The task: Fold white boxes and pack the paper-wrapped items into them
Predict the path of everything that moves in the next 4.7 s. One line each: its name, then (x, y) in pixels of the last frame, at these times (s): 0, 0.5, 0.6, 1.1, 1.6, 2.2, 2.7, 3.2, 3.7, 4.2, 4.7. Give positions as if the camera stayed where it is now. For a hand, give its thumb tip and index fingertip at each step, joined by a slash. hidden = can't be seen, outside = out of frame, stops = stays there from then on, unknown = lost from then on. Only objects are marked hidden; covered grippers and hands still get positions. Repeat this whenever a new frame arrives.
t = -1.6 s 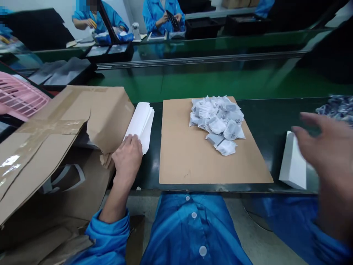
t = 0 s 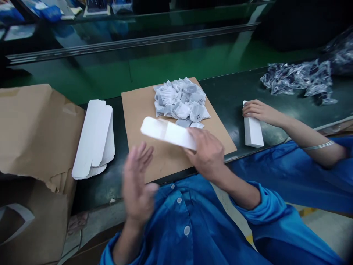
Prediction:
white cardboard box: (176, 135) (161, 178) (160, 176) (164, 177) (168, 184) (162, 159) (152, 161) (150, 164) (146, 171) (145, 175) (144, 175)
paper-wrapped item: (196, 130) (196, 130) (196, 130) (196, 130) (196, 130) (202, 135) (207, 140) (189, 157) (181, 159) (180, 156) (175, 160)
left hand: (157, 171)/(135, 143) (169, 165)/(158, 150) (169, 167)/(161, 154) (174, 166)/(151, 141) (170, 166)/(158, 147) (163, 164)/(164, 145) (166, 166)/(183, 161) (169, 166)/(176, 169) (165, 171)/(173, 158) (167, 168)/(168, 152) (165, 171)/(170, 158)
right hand: (182, 150)/(180, 135) (169, 153)/(163, 145) (175, 130)/(170, 137) (162, 157)/(159, 156) (167, 162)/(156, 156) (200, 136)/(195, 136) (214, 142)/(215, 141) (195, 162)/(193, 150) (190, 160)/(180, 153) (186, 164)/(180, 154) (182, 160)/(173, 154)

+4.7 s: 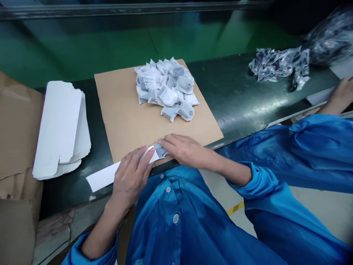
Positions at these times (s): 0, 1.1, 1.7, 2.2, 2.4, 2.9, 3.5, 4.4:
white cardboard box: (122, 170) (216, 104) (216, 104) (216, 104) hidden hidden hidden hidden
white cardboard box: hidden (103, 117) (154, 159) (158, 158) (158, 123) (141, 171) (146, 173) (146, 164)
left hand: (150, 162)/(154, 148) (105, 150)/(100, 139) (117, 163)/(124, 154) (123, 160)/(124, 152) (124, 168)/(95, 135) (151, 159)/(136, 145) (159, 162)/(125, 138) (149, 149)/(125, 134)
right hand: (168, 150)/(158, 144) (148, 133)/(145, 115) (155, 171)/(144, 143) (164, 155)/(155, 144) (164, 140)/(163, 123) (150, 145)/(141, 136) (143, 153)/(142, 149) (147, 163)/(143, 136)

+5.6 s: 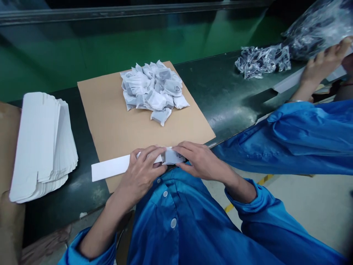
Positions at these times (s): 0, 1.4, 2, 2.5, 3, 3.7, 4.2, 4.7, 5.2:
white cardboard box: (127, 164) (110, 177) (117, 178) (119, 177) (211, 105) (218, 106) hidden hidden hidden
white cardboard box: hidden hidden hidden hidden (23, 132) (148, 169) (153, 164) (154, 154) (155, 164)
paper-wrapped item: (173, 155) (154, 154) (157, 167) hidden hidden hidden hidden hidden hidden
left hand: (157, 165)/(165, 167) (143, 166)/(138, 149) (140, 177)/(140, 171) (146, 170)/(146, 161) (55, 156)/(43, 148) (117, 175)/(101, 156) (126, 175)/(129, 165) (126, 160)/(129, 154) (124, 164)/(125, 163)
right hand: (178, 159)/(172, 148) (157, 156)/(149, 147) (167, 170)/(155, 164) (153, 176)/(144, 154) (221, 84)/(224, 77) (158, 172)/(156, 168) (163, 169)/(148, 149) (161, 157)/(147, 142) (164, 160)/(153, 151)

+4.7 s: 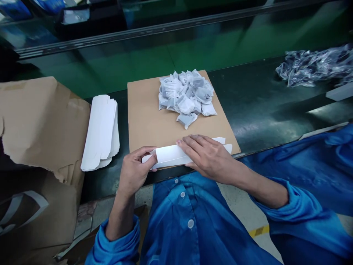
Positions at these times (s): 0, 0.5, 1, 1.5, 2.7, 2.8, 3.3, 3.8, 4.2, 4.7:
white cardboard box: (182, 154) (182, 162) (160, 156) (175, 175) (165, 153) (175, 150) (162, 155) (156, 164) (153, 159) (149, 160)
paper-wrapped item: (187, 119) (187, 119) (187, 119) (187, 119) (187, 119) (187, 119) (187, 119) (187, 128) (196, 131) (180, 150)
left hand: (158, 155)/(160, 150) (156, 158)/(156, 157) (174, 148)/(145, 133) (178, 166)/(170, 150) (147, 141)/(130, 135) (163, 145)/(139, 128) (168, 157)/(177, 143) (156, 165)/(181, 155) (151, 164)/(177, 157) (156, 164)/(178, 161)
right hand: (188, 157)/(178, 142) (191, 161)/(181, 151) (169, 176)/(167, 145) (172, 129)/(176, 140) (175, 169)/(169, 148) (179, 161)/(171, 149) (189, 158)/(189, 163) (189, 131)/(185, 128) (191, 140)/(192, 128) (185, 152)/(177, 146)

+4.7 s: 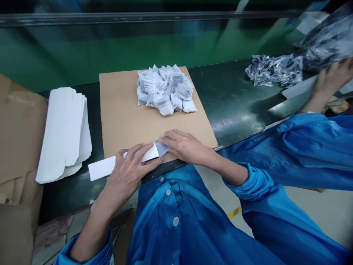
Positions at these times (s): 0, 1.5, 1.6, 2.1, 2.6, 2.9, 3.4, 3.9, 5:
white cardboard box: (125, 161) (237, 111) (237, 111) (237, 111) hidden hidden hidden hidden hidden
white cardboard box: hidden (52, 116) (105, 117) (159, 159) (166, 154) (138, 154) (150, 175) (148, 177) (138, 155)
left hand: (137, 164)/(161, 159) (66, 144)/(64, 135) (105, 151)/(97, 140) (132, 156)/(135, 152) (131, 158)/(129, 146) (153, 153)/(120, 135) (157, 164)/(149, 151) (161, 165)/(133, 138) (102, 138)/(106, 135)
right hand: (167, 149)/(159, 143) (160, 132)/(155, 119) (132, 140)/(131, 122) (163, 169)/(154, 140) (171, 151)/(163, 140) (152, 174)/(148, 146) (155, 126)/(160, 139) (150, 156)/(147, 154) (166, 111)/(167, 109)

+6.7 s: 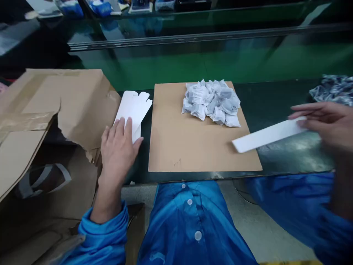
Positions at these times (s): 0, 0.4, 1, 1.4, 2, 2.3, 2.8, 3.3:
white cardboard box: (134, 120) (148, 110) (205, 175) (205, 174) (201, 171) (184, 158) (183, 177) (188, 180)
left hand: (145, 138)/(138, 120) (131, 136)/(130, 127) (186, 164)/(182, 154) (184, 172)/(186, 164) (173, 162)/(177, 160) (198, 169)/(170, 142) (192, 170)/(185, 158) (193, 173)/(194, 162)
right hand: (292, 115)/(287, 106) (263, 108)/(255, 111) (216, 187)/(209, 181) (199, 188)/(198, 158) (204, 174)/(197, 161) (195, 172)/(195, 149) (213, 132)/(204, 140) (204, 148)/(200, 156)

